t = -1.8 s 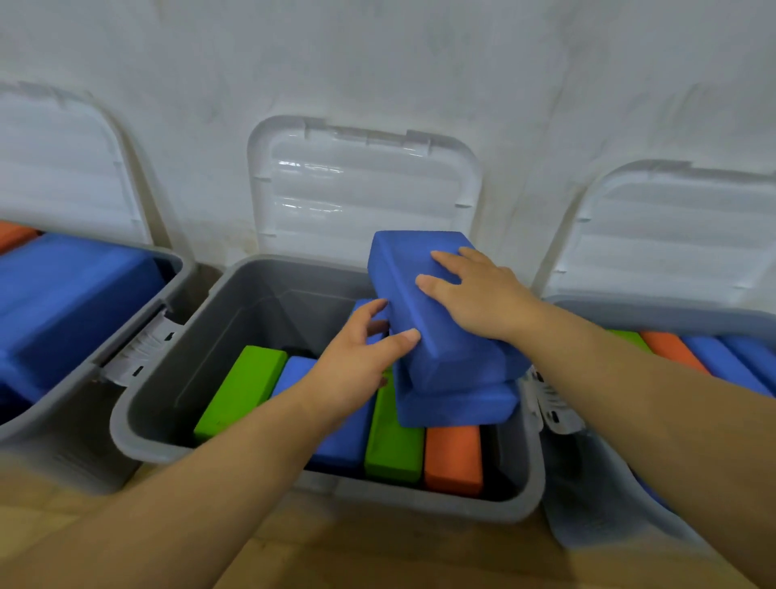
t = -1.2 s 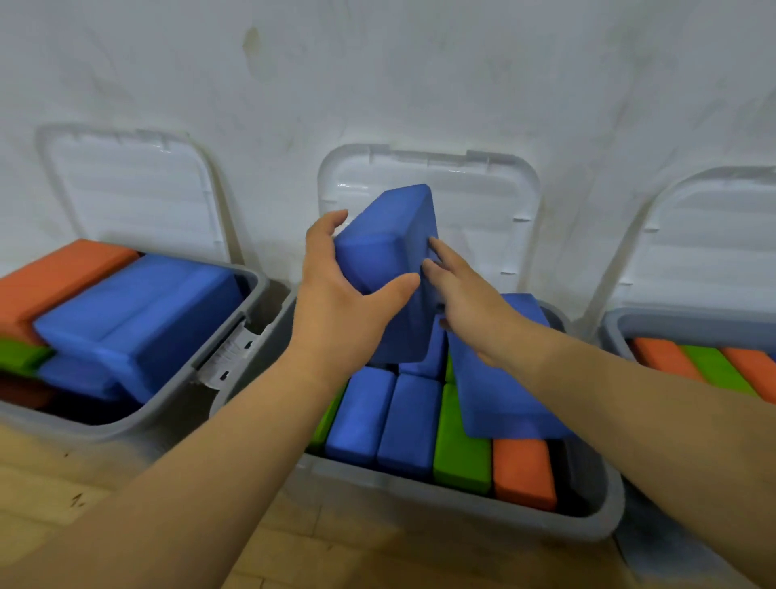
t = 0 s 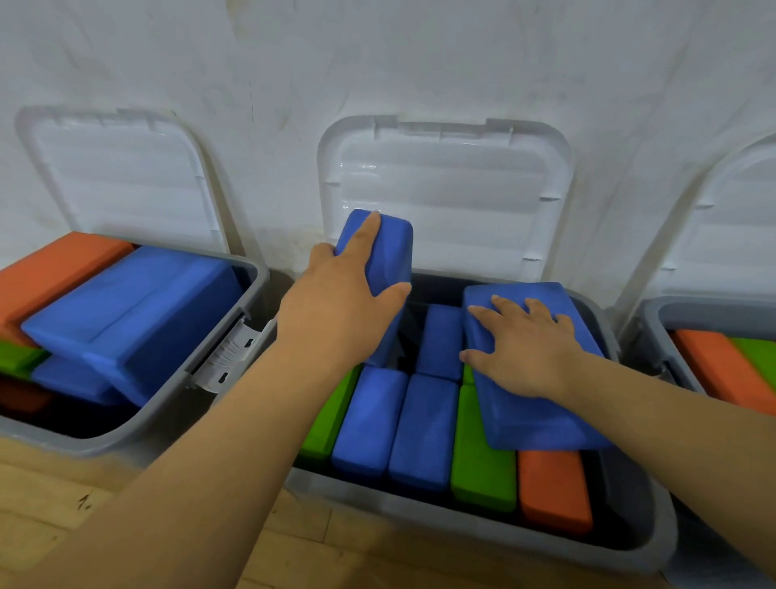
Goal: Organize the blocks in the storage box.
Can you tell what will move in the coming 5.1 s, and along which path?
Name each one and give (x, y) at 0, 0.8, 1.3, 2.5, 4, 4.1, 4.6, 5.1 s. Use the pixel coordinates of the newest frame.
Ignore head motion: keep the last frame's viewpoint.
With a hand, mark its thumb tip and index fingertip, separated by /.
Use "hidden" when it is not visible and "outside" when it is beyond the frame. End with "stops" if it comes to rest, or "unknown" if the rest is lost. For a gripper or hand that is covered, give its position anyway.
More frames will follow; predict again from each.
blue foam block: (378, 277) (404, 317) (405, 316) hidden (390, 328) stops
blue foam block: (533, 367) (533, 367) (530, 365) (437, 302) (349, 283) (346, 285) (342, 277) (352, 292)
left hand: (401, 275)/(366, 206) (428, 320)/(399, 299) (423, 316)/(403, 301) (429, 307)/(380, 268) (362, 258)/(327, 215) (358, 258)/(323, 216) (359, 297)/(339, 240) (376, 283)/(362, 237)
right hand: (461, 350)/(473, 302) (478, 307)/(477, 278) (477, 302)/(481, 277) (449, 318)/(459, 275) (385, 371)/(396, 323) stops

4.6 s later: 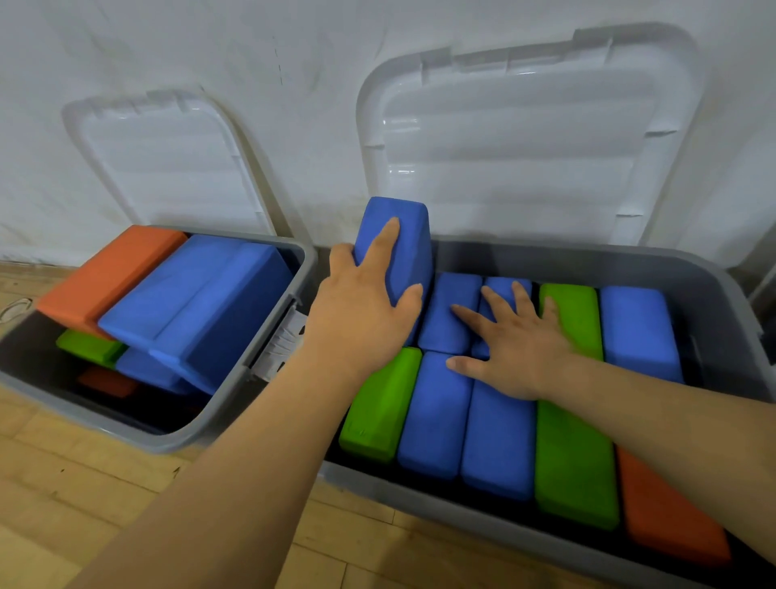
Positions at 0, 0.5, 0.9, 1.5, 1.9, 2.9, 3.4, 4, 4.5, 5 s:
blue foam block: (395, 261) (407, 274) (411, 285) (406, 293) (404, 299) stops
blue foam block: (222, 313) (222, 313) (222, 313) (222, 313) (222, 313) (222, 313) (224, 303) (164, 217) (114, 219) (95, 242)
left hand: (417, 283)/(388, 216) (435, 262)/(414, 208) (423, 276)/(410, 253) (421, 295)/(406, 271) (346, 302)/(337, 276) (164, 274)/(162, 251) (162, 279)/(161, 255) (135, 240)/(163, 231) (66, 196)/(95, 170) (108, 228)/(136, 192)
right hand: (448, 359)/(457, 301) (451, 358)/(459, 301) (452, 359)/(464, 298) (449, 357)/(463, 298) (406, 320)/(424, 262) (194, 278)/(227, 248) (187, 278)/(224, 244) (135, 206)/(160, 155) (113, 194)/(146, 175) (169, 274)/(220, 250)

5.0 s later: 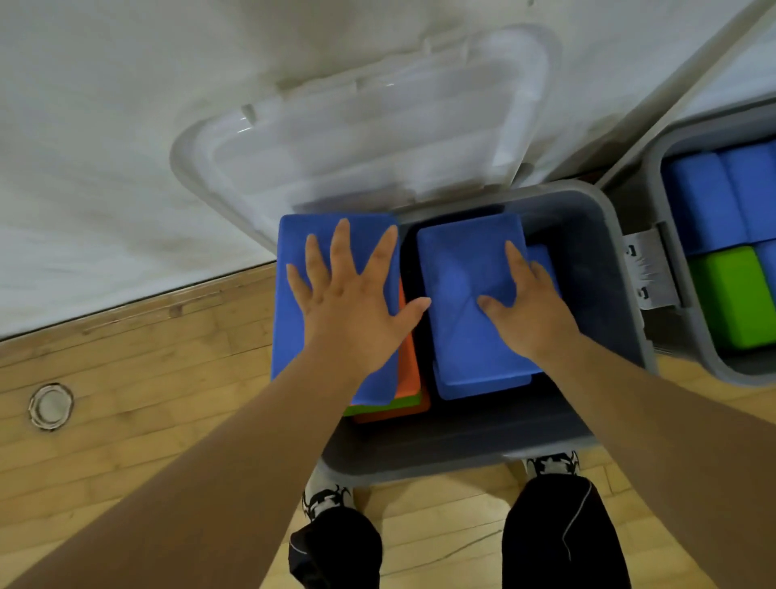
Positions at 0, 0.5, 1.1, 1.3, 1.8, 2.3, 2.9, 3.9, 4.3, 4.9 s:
blue foam block: (543, 270) (543, 270) (543, 270) (543, 270) (563, 345) (572, 365) (594, 377) (604, 406) (604, 411) (647, 487)
left hand: (424, 295)/(385, 223) (425, 280)/(393, 212) (426, 275)/(393, 215) (425, 281)/(394, 216) (424, 286)/(396, 222) (420, 279)/(393, 219) (408, 275)/(382, 228) stops
right hand: (479, 297)/(512, 241) (464, 291)/(493, 231) (466, 293)/(492, 235) (477, 287)/(503, 231) (532, 253)/(530, 235) (538, 261)/(542, 255) (584, 298)/(581, 253) (561, 359)/(577, 297) (561, 353)/(580, 288) (531, 346)/(554, 287)

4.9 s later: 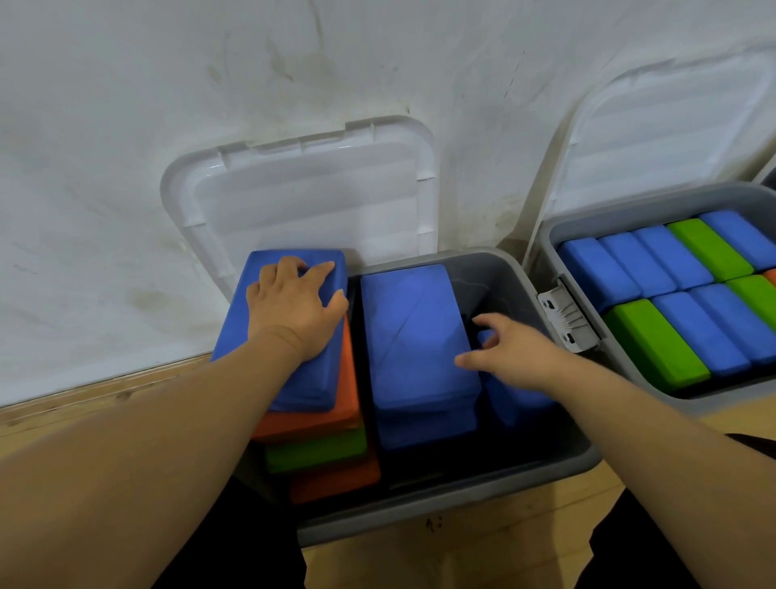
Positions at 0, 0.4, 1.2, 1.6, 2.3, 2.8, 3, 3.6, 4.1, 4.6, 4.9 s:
blue foam block: (418, 336) (413, 336) (452, 280) (492, 256) (498, 267) (503, 264) (501, 265) (506, 269) (502, 265) (494, 276) (489, 279)
left hand: (337, 289)/(323, 259) (338, 289)/(324, 260) (340, 290)/(325, 261) (343, 289)/(326, 258) (340, 291)/(325, 259) (340, 290)/(325, 258) (339, 290)/(325, 259) (486, 362)/(477, 331) (489, 406)/(487, 378) (482, 401)/(485, 372) (453, 388)/(438, 345)
right hand: (456, 359)/(475, 316) (430, 385)/(460, 333) (473, 273)/(514, 211) (503, 260)/(524, 200) (508, 258)/(532, 205) (521, 225)/(533, 190) (521, 227)/(538, 191) (519, 233)/(545, 199) (506, 258)/(518, 220) (506, 267)/(517, 237) (488, 273)/(496, 234)

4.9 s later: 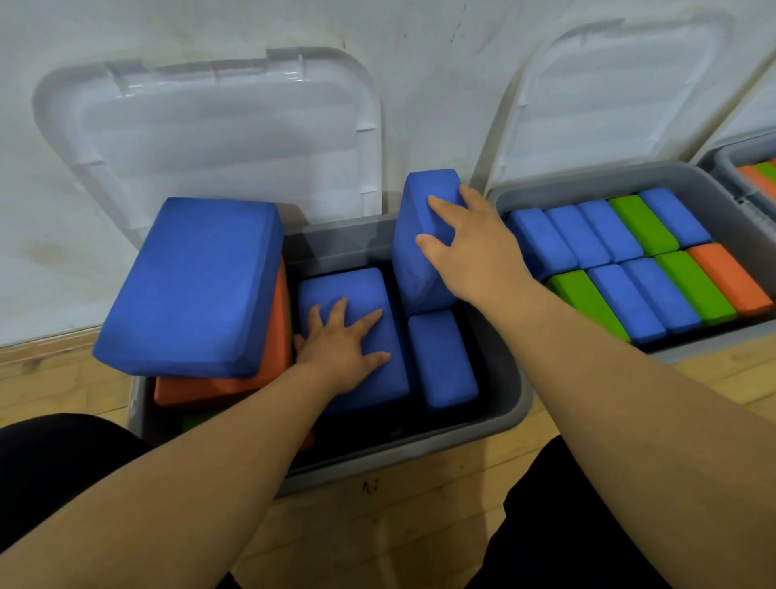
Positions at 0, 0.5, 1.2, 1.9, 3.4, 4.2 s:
blue foam block: (428, 240) (413, 261) (412, 263) (412, 270) stops
left hand: (389, 353)/(378, 310) (385, 347)/(374, 303) (384, 350)/(374, 306) (386, 349)/(376, 307) (362, 325)/(356, 292) (227, 307)/(225, 260)
right hand: (423, 232)/(435, 192) (400, 262)/(408, 234) (401, 304)/(412, 251) (419, 348)/(413, 257) (403, 344)/(408, 289) (343, 330)/(366, 269)

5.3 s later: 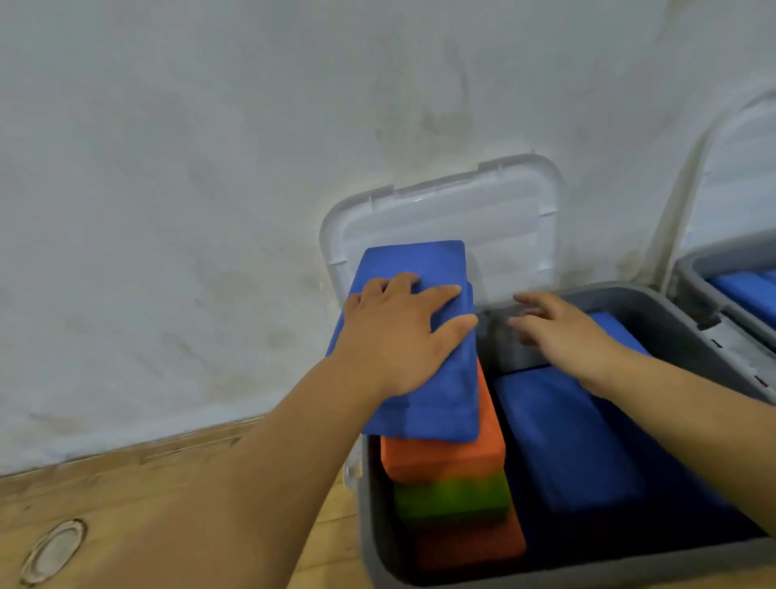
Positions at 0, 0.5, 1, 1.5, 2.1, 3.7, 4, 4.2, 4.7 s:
blue foam block: (406, 328) (428, 339) stops
blue foam block: (567, 437) (562, 439) (583, 468) (607, 372) outside (490, 263) (472, 279) (467, 298) (437, 326)
orange foam block: hidden hidden hidden (573, 467) (573, 467) (578, 475) (583, 477) (596, 479) (612, 481)
left hand: (468, 315)/(454, 285) (468, 320)/(456, 283) (467, 316)/(455, 281) (475, 323)/(461, 290) (656, 218)/(605, 88) (545, 264)/(520, 214) (553, 264)/(525, 223) (545, 262)/(515, 231) (522, 315)/(502, 243)
right hand: (506, 322)/(509, 296) (510, 400)/(507, 363) (547, 413)/(517, 375) (582, 304)/(569, 263) (707, 139)/(737, 94) (537, 417)/(526, 408) (562, 452)/(540, 442) (587, 465)/(528, 406) (593, 476)/(535, 414)

